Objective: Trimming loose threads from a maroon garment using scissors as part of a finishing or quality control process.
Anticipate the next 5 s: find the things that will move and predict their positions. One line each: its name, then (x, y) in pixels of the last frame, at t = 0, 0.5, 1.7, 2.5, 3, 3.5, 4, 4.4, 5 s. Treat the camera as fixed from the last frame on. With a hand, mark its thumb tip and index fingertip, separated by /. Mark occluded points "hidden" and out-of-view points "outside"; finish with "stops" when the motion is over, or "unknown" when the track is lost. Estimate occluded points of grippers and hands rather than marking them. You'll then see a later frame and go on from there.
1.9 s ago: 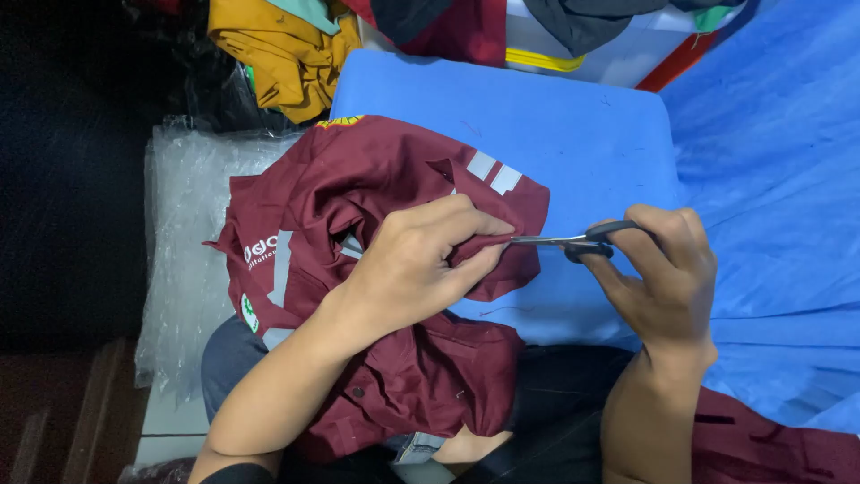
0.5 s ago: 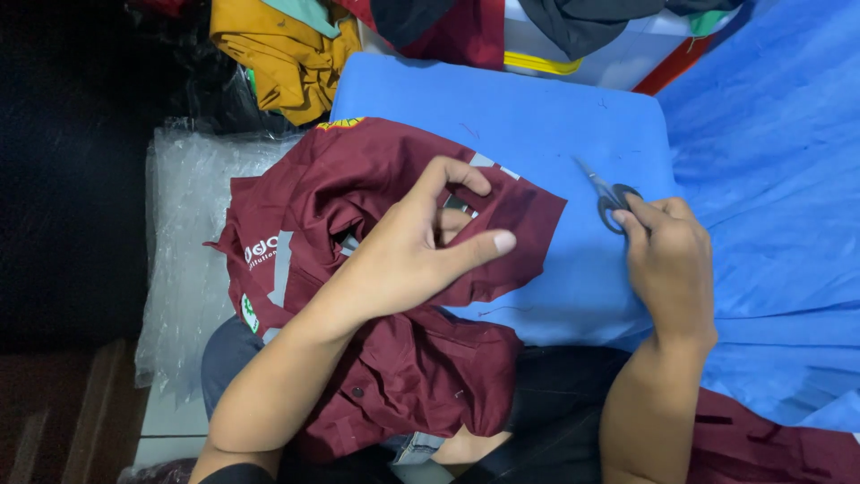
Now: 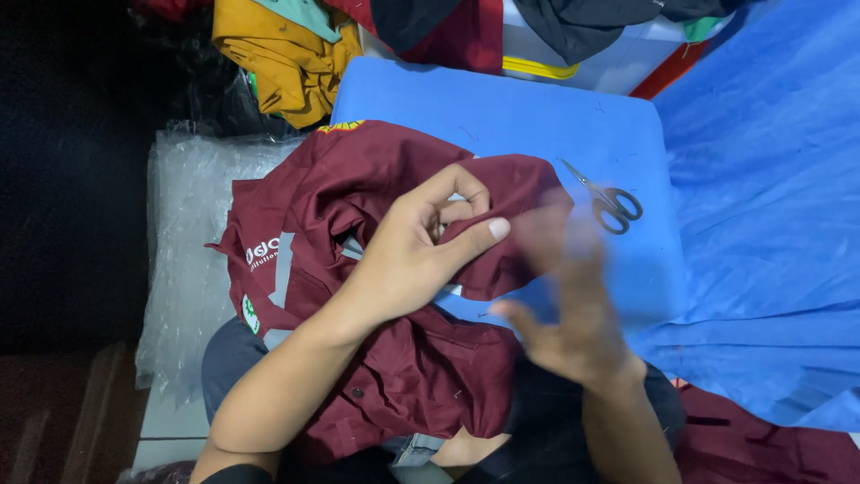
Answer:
left hand: (505, 226)/(474, 228) (486, 210)/(480, 208) (500, 229)/(512, 215) (507, 243)/(517, 225) (511, 246)/(520, 230) (517, 255)/(531, 241) (498, 232)/(509, 214) (502, 241)/(517, 191) (513, 257)/(532, 201)
right hand: (495, 312)/(529, 236) (531, 321)/(526, 333) (507, 262)/(520, 230) (523, 261)/(525, 255) (519, 257)/(524, 256) (524, 259)/(530, 273) (590, 260)/(592, 269) (540, 289)/(538, 279) (524, 266)/(532, 268)

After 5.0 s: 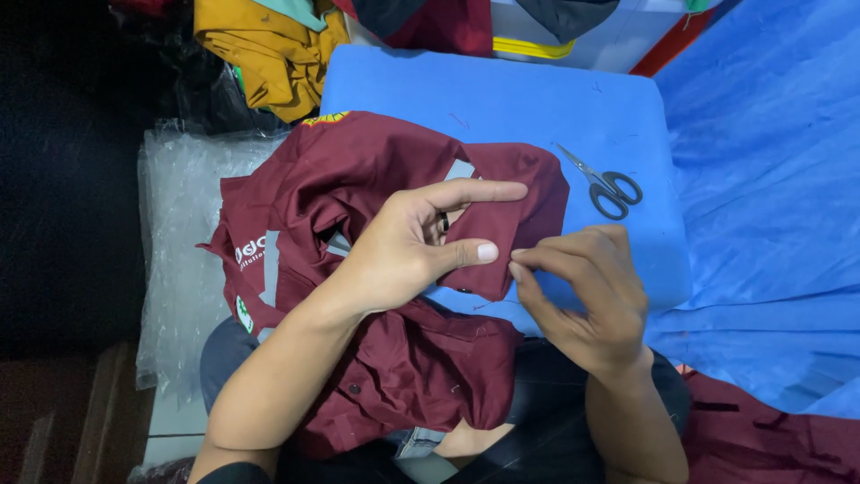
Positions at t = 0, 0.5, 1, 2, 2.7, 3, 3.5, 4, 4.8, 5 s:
left hand: (501, 250)/(519, 190) (504, 254)/(518, 194) (503, 255)/(520, 195) (487, 243)/(502, 182) (498, 257)/(517, 196) (503, 260)/(520, 200) (491, 250)/(515, 193) (496, 249)/(518, 196) (481, 237)/(501, 181) (482, 238)/(499, 182)
right hand: (513, 259)/(521, 261) (513, 260)/(524, 264) (513, 261)/(522, 264) (552, 253)/(560, 259) (511, 263)/(520, 263) (514, 269)/(525, 273) (512, 260)/(520, 255) (508, 262)/(517, 256) (539, 267)/(544, 277) (541, 261)/(545, 267)

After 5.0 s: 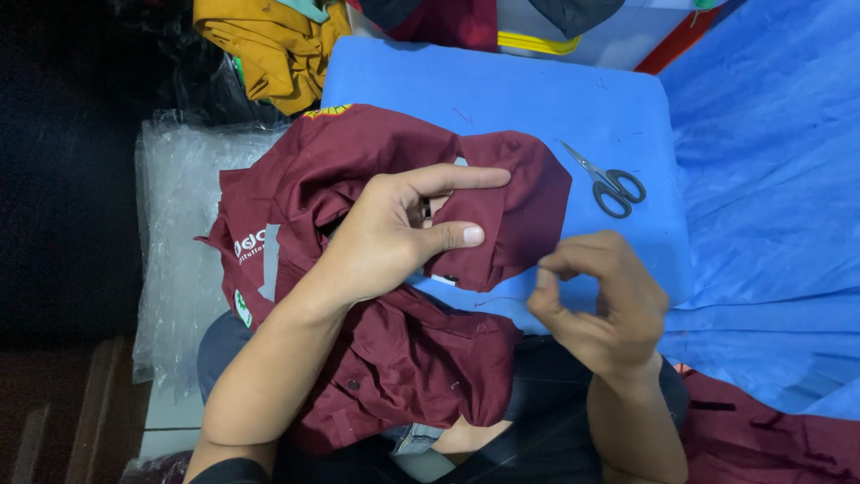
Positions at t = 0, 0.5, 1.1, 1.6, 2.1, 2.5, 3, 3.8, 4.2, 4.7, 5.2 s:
black-handled scissors: (603, 180) (603, 180) (603, 180) (603, 180) (603, 180) (603, 180) (603, 180) (602, 182) (598, 197) (566, 255) (555, 263)
left hand: (486, 234)/(503, 178) (497, 247)/(515, 189) (492, 270)/(508, 275) (504, 259)/(510, 254) (519, 281)/(509, 276) (506, 258)/(518, 254) (508, 241)/(518, 233) (497, 216)/(503, 208) (501, 227)/(508, 218) (501, 235)/(508, 228) (492, 240)/(497, 250)
right hand: (544, 259)/(549, 265) (510, 258)/(519, 254) (518, 260)/(528, 261) (528, 253)/(535, 257) (541, 262)/(557, 247) (539, 250)/(563, 234) (525, 239)/(545, 227) (621, 181)/(629, 169) (602, 217)/(617, 193) (577, 293)/(604, 270) (570, 299)/(584, 271)

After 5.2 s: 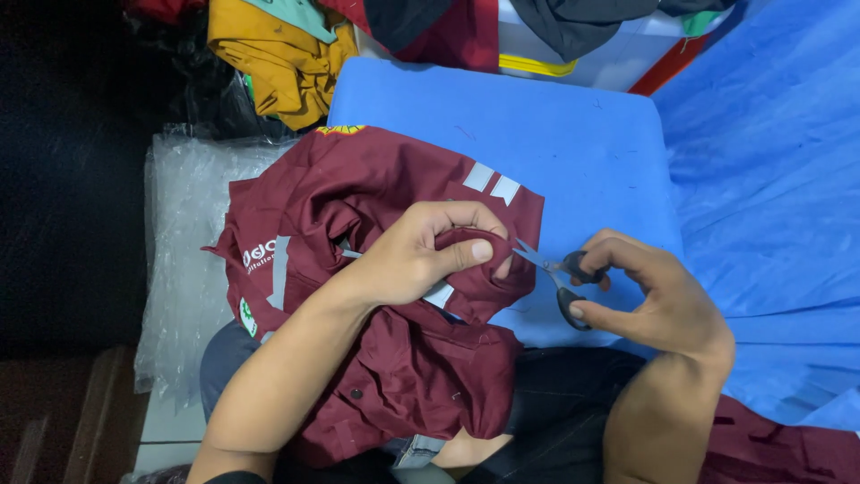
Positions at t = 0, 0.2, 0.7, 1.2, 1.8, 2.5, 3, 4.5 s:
black-handled scissors: (558, 273) (555, 275) (552, 274) (552, 275) (555, 274) (555, 276) (567, 286) (591, 204)
left hand: (499, 250)/(503, 260) (501, 253)/(505, 263) (500, 252)/(503, 262) (499, 253)/(504, 263) (499, 253)/(503, 264) (498, 253)/(503, 264) (499, 255)/(503, 266) (500, 253)/(521, 222)
right hand: (572, 309)/(585, 282) (569, 309)/(580, 285) (566, 312)/(576, 281) (564, 311)/(573, 285) (567, 310)/(577, 283) (569, 310)/(579, 286) (580, 315)/(591, 292) (525, 266)/(526, 261)

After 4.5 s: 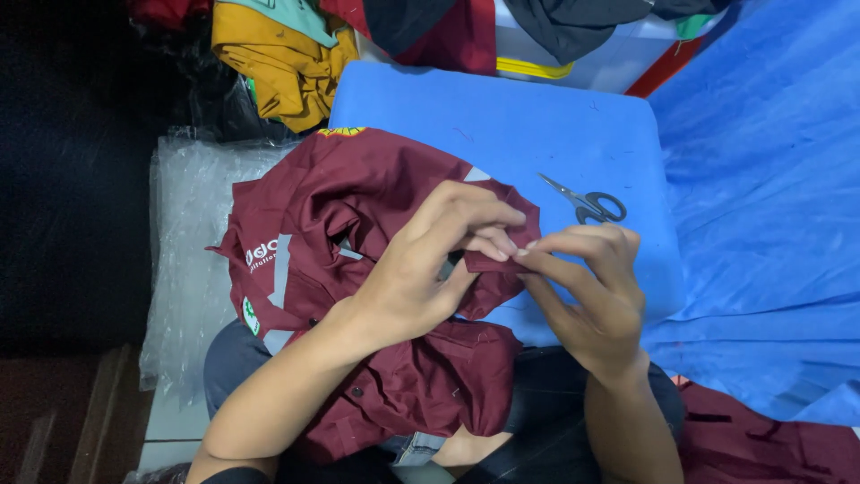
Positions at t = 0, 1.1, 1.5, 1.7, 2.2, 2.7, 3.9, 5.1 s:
black-handled scissors: (583, 202) (583, 202) (583, 202) (583, 202) (582, 209) (610, 216) (542, 279) (559, 262)
left hand: (496, 249)/(515, 219) (510, 284)/(508, 237) (507, 251)/(500, 247) (500, 245)/(492, 239) (478, 232)/(456, 238) (487, 224)/(478, 220) (476, 243)/(491, 224) (474, 243)/(487, 229)
right hand: (521, 263)/(522, 258) (538, 245)/(537, 249) (526, 255)/(545, 248) (558, 245)/(571, 235) (596, 230)/(607, 215) (618, 241)/(637, 221) (545, 303)/(586, 293) (564, 281)/(597, 284)

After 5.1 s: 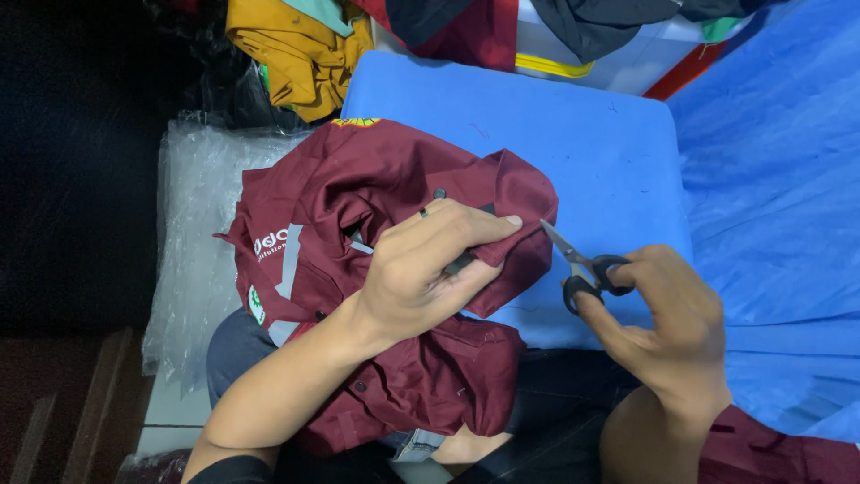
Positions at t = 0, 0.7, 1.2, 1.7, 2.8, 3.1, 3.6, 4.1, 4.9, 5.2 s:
black-handled scissors: (580, 265) (602, 203) (613, 193) stops
left hand: (493, 242)/(508, 227) (508, 232)/(507, 197) (484, 246)/(539, 196) (487, 252)/(481, 231) (481, 226)/(485, 150) (483, 230)/(491, 149) (515, 275)/(560, 217) (525, 251)/(527, 181) (468, 180)/(479, 188) (470, 189)/(477, 162)
right hand: (580, 284)/(614, 289) (625, 220)/(623, 199) (547, 300)/(575, 233) (576, 243)/(598, 218) (647, 238)/(715, 178) (638, 247)/(693, 184) (549, 315)/(625, 202) (617, 255)/(631, 200) (554, 219)/(561, 218) (547, 220)/(551, 217)

